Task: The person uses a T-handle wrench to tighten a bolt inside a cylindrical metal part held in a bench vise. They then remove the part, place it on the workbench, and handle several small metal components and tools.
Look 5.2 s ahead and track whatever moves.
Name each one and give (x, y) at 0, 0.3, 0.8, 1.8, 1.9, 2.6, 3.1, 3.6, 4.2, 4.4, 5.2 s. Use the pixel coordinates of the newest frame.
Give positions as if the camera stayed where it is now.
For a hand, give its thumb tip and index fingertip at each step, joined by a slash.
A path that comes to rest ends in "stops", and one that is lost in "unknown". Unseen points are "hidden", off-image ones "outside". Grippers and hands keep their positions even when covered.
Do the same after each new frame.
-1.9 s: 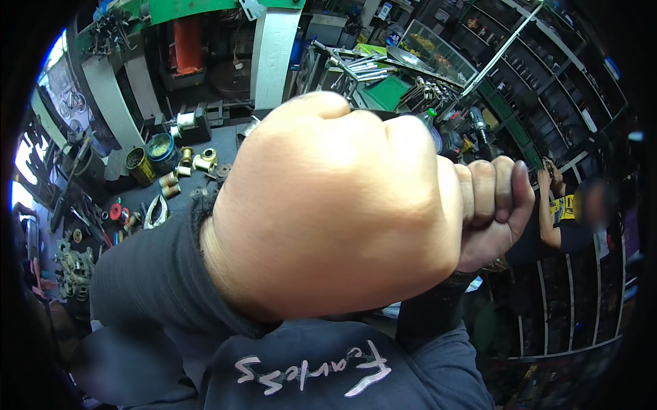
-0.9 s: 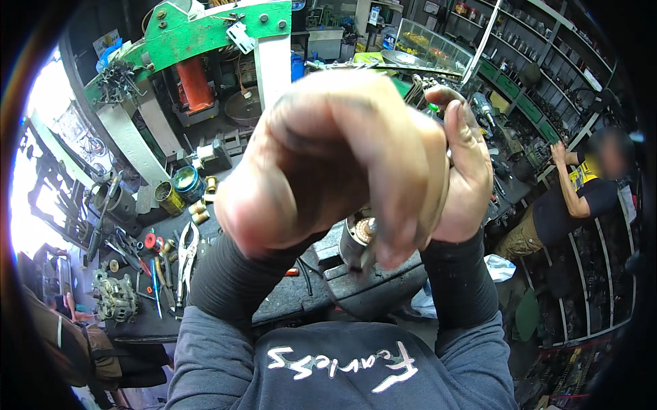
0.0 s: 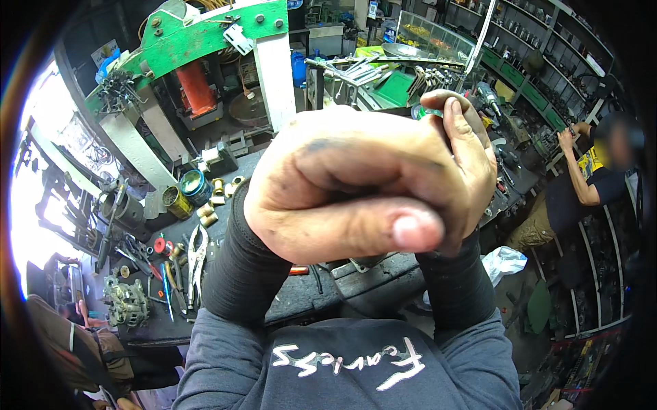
three-way steel socket wrench: (391, 190) (392, 185) (393, 176) (388, 189) (383, 189) (386, 188) (386, 187) (411, 182) (406, 193) (394, 189) (381, 192)
left hand: (439, 272)/(433, 217) (491, 233)/(477, 219) (514, 244)/(510, 222) (345, 95)/(330, 72) (362, 101)/(348, 75) (327, 50)/(362, 63) (300, 59)/(346, 75) (465, 297)/(491, 257) (506, 298)/(530, 261) (485, 297)/(511, 263) (306, 27)/(355, 29)
right hand: (445, 94)/(418, 87) (410, 94)/(391, 72) (339, 109)/(318, 123) (354, 83)/(325, 94) (391, 67)/(347, 76) (533, 253)/(481, 251) (547, 166)/(508, 201) (442, 54)/(444, 87) (343, 43)/(332, 83) (508, 91)/(456, 56) (474, 252)/(481, 221)

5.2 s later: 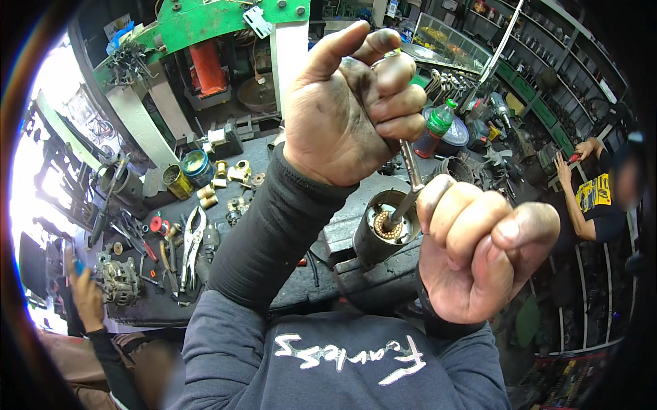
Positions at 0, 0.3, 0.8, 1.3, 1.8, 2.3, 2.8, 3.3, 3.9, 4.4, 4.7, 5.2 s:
three-way steel socket wrench: (417, 190) (413, 191) (417, 195) (416, 189) (422, 191) (429, 192) (429, 152) (408, 189) (413, 187) (411, 182) (416, 184) (423, 186)
left hand: (350, 15)/(402, 26) (298, 48)/(374, 71) (323, 66)/(378, 89) (357, 128)/(380, 104) (482, 272)/(515, 245) (545, 279)/(557, 243) (507, 243)/(523, 176) (179, 164)/(215, 87) (377, 39)/(396, 61) (352, 42)/(376, 72) (388, 144)/(383, 130) (533, 263)/(541, 230)
right hand: (499, 256)/(509, 227) (533, 168)/(531, 155) (541, 171)/(535, 141) (505, 117)/(504, 93) (426, 77)/(432, 77) (359, 85)/(362, 89) (525, 230)/(510, 157) (441, 227)/(459, 204) (486, 268)/(460, 268) (542, 234)/(488, 263) (511, 108)/(500, 164) (347, 54)/(381, 98)

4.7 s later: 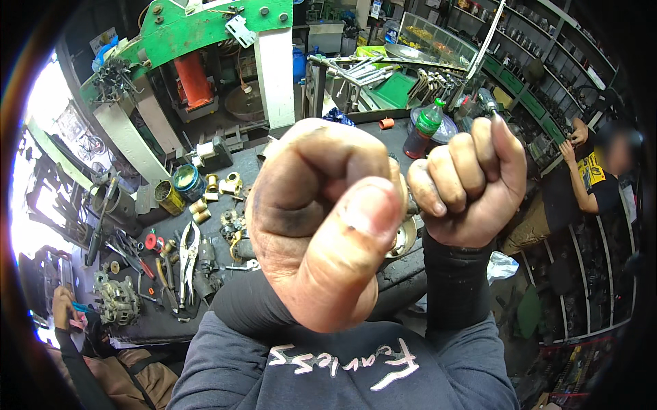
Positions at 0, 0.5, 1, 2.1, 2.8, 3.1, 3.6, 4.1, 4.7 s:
three-way steel socket wrench: (407, 204) (415, 203) (396, 201) (400, 101) outside (263, 385) hidden hidden hidden
left hand: (375, 178)/(370, 156) (530, 272)/(537, 241) (283, 108)/(248, 65) (410, 122)/(391, 112) (290, 371)/(285, 366) outside outside unknown
right hand: (504, 113)/(494, 171) (329, 67)/(368, 112) (319, 105)/(303, 129) (406, 110)/(383, 107) outside (258, 390)/(256, 385) (268, 405)/(266, 398) outside outside

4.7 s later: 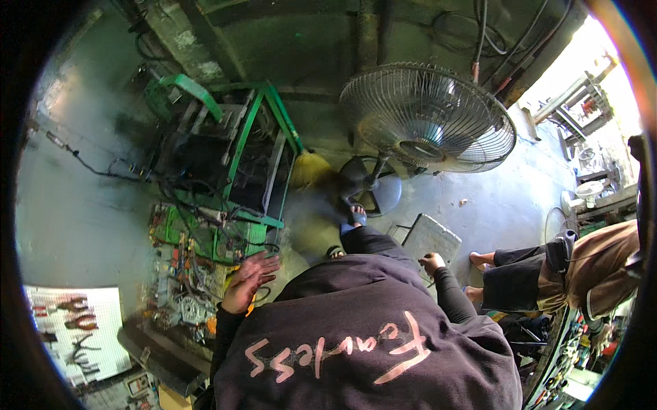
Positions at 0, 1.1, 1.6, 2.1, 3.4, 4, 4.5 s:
left hand: (260, 274)/(266, 255) (269, 254)/(287, 238) (272, 244)/(291, 230) (367, 256)/(376, 250) (504, 396)/(507, 392) (523, 403)/(525, 401) outside
right hand: (417, 260)/(421, 264) (423, 289)/(426, 291) (417, 285)/(420, 288) (417, 343)/(418, 346) unknown

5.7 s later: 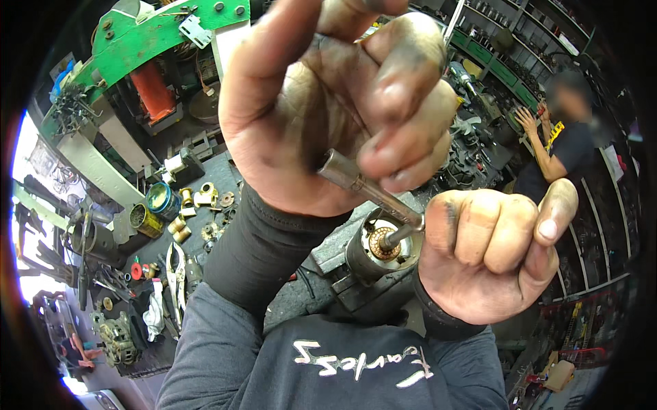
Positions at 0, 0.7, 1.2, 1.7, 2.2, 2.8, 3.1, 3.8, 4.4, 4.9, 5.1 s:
three-way steel socket wrench: (419, 222) hidden hidden (438, 214) (443, 209) (438, 205) (428, 210) (423, 212) (419, 214) (424, 184) (425, 188)
left hand: outside (506, 365)/(473, 276) (517, 323)/(512, 286) (544, 271)/(542, 266) (562, 289)/(564, 218) (291, 12)/(342, 8) outside/(393, 18) (455, 408)/(500, 320) (274, 193)/(209, 118) (422, 224)/(421, 198) (422, 222)/(418, 205)
right hand: (567, 237)/(559, 224) (527, 150)/(537, 109) (443, 84)/(423, 54) (334, 86)/(293, 86) (582, 204)/(535, 114) (542, 226)/(501, 235) (541, 254)/(491, 266) (499, 96)/(498, 162) (301, 150)/(314, 126) (418, 210)/(424, 140) (435, 194)/(419, 150)

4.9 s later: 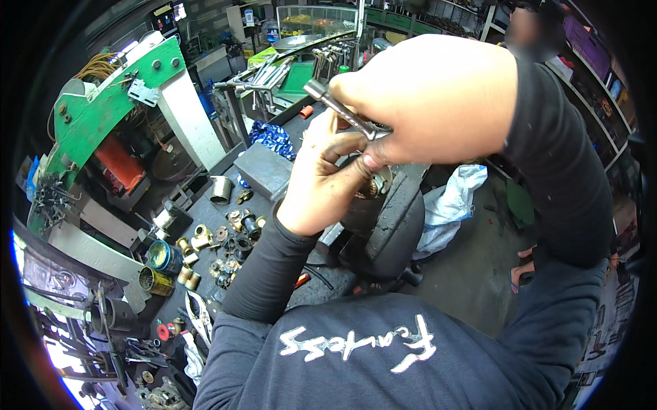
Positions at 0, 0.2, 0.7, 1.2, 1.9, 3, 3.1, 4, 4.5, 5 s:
three-way steel socket wrench: (372, 133) (373, 136) (350, 171) (377, 130) (469, 136) (454, 180) (457, 184) (453, 223) (367, 319) (314, 310)
cylindrical metal motor housing: (366, 195) (366, 195) (366, 195) (366, 195) (365, 183) (360, 175) (358, 165) (245, 255) (249, 326) (250, 349)
left hand: (385, 164)/(377, 148) (385, 163)/(377, 154) (375, 154)/(370, 139) (373, 164)/(371, 150) (392, 229)/(349, 142) (392, 207)/(349, 141) (391, 196)/(343, 130) (296, 266)/(223, 208) (277, 323)/(230, 309) (271, 343)/(228, 339)
right hand: (373, 150)/(356, 101) (381, 135)/(354, 109) (338, 187)/(340, 168) (327, 80)/(303, 83) (478, 80)/(436, 67) (443, 176)/(431, 161) (447, 179)/(435, 163) (443, 217)/(430, 208) (376, 337)/(358, 340) (308, 324)/(304, 322)

